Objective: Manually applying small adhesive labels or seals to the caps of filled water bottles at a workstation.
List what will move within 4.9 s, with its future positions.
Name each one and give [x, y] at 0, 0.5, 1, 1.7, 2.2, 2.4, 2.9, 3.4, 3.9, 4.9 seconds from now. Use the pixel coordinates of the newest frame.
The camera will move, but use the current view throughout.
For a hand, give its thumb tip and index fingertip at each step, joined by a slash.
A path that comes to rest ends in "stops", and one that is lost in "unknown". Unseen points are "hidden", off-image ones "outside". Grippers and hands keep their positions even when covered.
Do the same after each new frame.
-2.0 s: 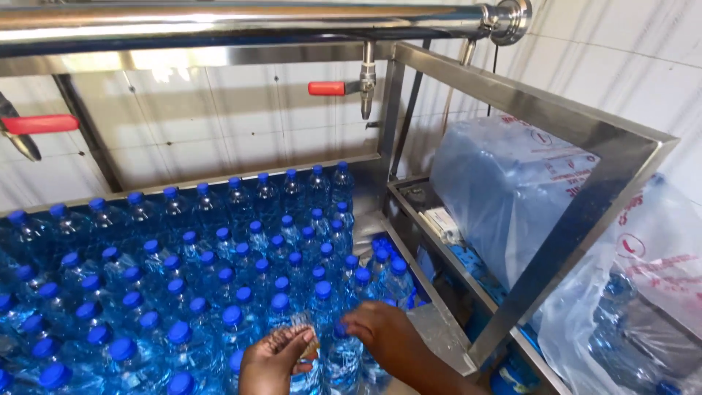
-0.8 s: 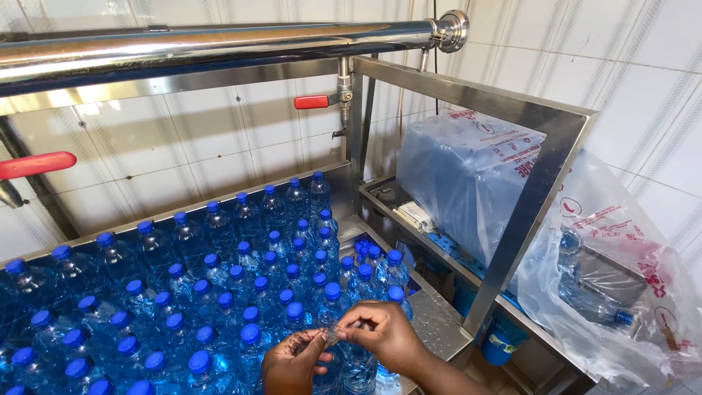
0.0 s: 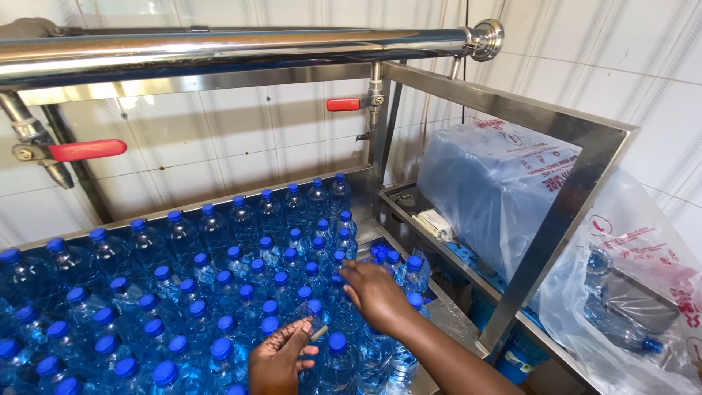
small bunch of clear cap seals: [309, 323] [307, 328] [297, 349] [253, 350] [259, 354] [260, 353] [269, 354] hidden hidden hidden
left hand: [306, 324]/[308, 323] [311, 331]/[311, 333] [300, 344]/[306, 345] [254, 346]/[269, 339] [264, 344]/[266, 348] [263, 347]/[261, 345] [274, 357]/[276, 359] [263, 360]/[263, 344] [220, 367]/[245, 348] [221, 362]/[238, 333]
right hand: [344, 289]/[339, 271] [312, 339]/[312, 323] [316, 355]/[302, 354] [316, 298]/[321, 295] [288, 337]/[291, 284] [295, 347]/[300, 301] [274, 354]/[276, 353] [289, 317]/[282, 317] [293, 308]/[275, 315] [256, 363]/[255, 310]

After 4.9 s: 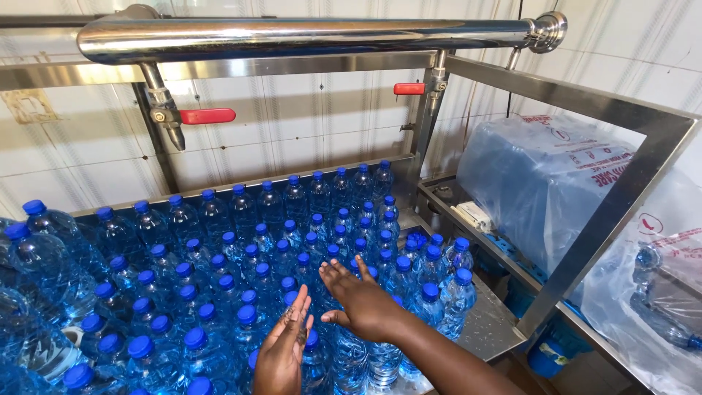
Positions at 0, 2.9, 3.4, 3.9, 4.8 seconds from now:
right hand: [321, 316]/[318, 272] outside outside outside outside

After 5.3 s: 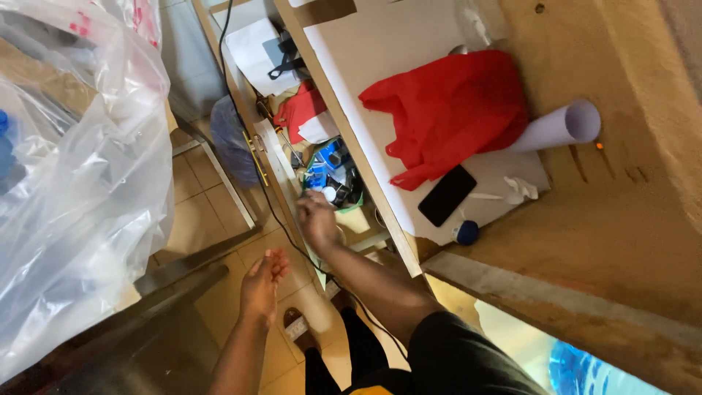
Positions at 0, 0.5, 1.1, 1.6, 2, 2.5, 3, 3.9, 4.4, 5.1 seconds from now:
left hand: [267, 253]/[280, 253] [257, 261]/[265, 256] [267, 253]/[277, 246] [272, 249]/[267, 236] [266, 256]/[268, 244] [266, 263]/[264, 248] [256, 274]/[256, 261] outside unknown
right hand: [304, 207]/[298, 199] [327, 193]/[332, 200] [339, 157]/[345, 151] [313, 183]/[313, 183] [305, 220]/[307, 209] [312, 218]/[307, 204] [313, 225]/[315, 211] outside unknown

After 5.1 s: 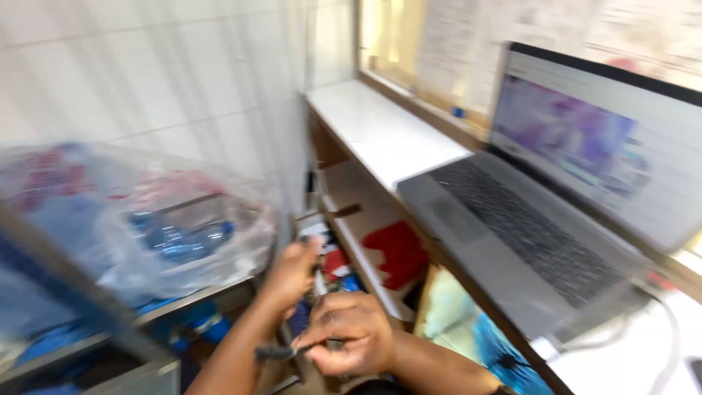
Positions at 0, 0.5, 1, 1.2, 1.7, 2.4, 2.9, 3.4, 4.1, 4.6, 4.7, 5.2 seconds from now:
thick stack of printed cap seals: [279, 352] [366, 246] [93, 393] outside outside outside outside hidden outside outside outside outside
left hand: [310, 246]/[316, 254] [381, 263]/[399, 217] [95, 376]/[131, 346] outside outside outside outside unknown
right hand: [304, 355]/[293, 345] [386, 255]/[378, 255] [138, 394]/[132, 368] outside outside outside outside outside outside outside outside outside

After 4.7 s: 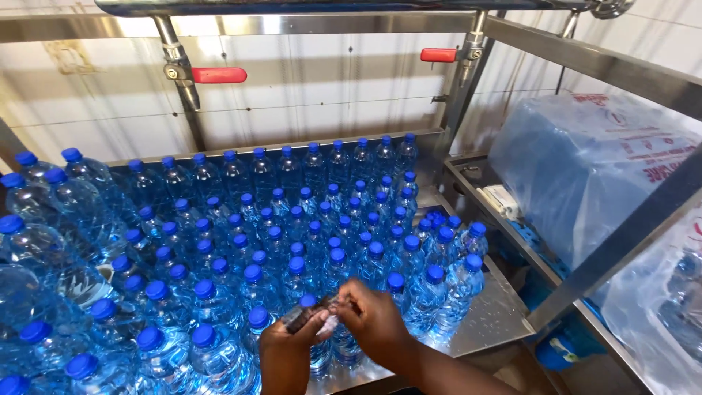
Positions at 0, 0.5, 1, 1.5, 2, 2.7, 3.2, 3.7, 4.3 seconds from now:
thick stack of printed cap seals: [305, 317] [273, 323] [251, 313] [252, 310] [234, 291] [218, 289] [213, 294] [178, 296] [163, 313]
left hand: [324, 316]/[322, 319] [290, 320]/[282, 320] [257, 308]/[266, 303] [266, 314]/[274, 308] [243, 293]/[252, 288] [224, 283]/[226, 277] [227, 293]/[231, 292] [191, 291]/[197, 286] [170, 302]/[171, 299]
right hand: [332, 306]/[341, 311] [332, 301]/[323, 300] [313, 317]/[293, 287] [283, 307]/[279, 305] [309, 265]/[306, 259] [275, 281]/[290, 245] [244, 281]/[238, 280] [271, 263]/[269, 256] [226, 284]/[245, 245]

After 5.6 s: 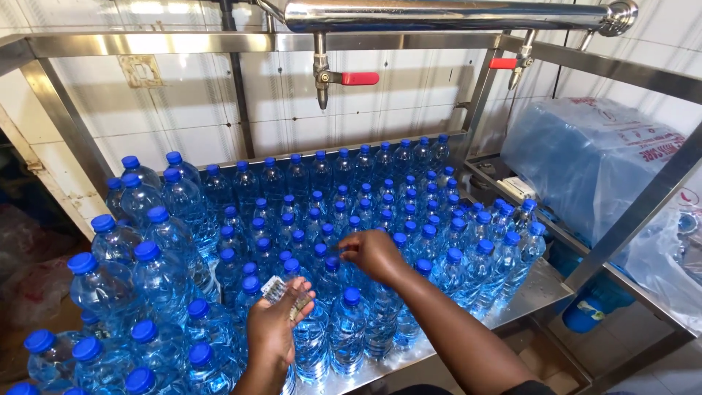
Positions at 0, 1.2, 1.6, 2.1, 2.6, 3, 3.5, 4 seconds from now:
thick stack of printed cap seals: [286, 296] [340, 303] [337, 315] [339, 321] [326, 322] [313, 321] [297, 318] [296, 325]
left hand: [296, 280]/[302, 281] [357, 298]/[357, 292] [357, 310]/[353, 308] [350, 313]/[349, 313] [344, 321]/[343, 319] [332, 323]/[329, 322] [308, 312]/[313, 314] [317, 324]/[317, 323]
right hand: [340, 254]/[335, 249] [370, 290]/[370, 293] [397, 281]/[389, 274] [382, 308]/[375, 269] [355, 314]/[341, 297] [357, 320]/[336, 319] [350, 296]/[346, 280] [318, 325]/[321, 321]

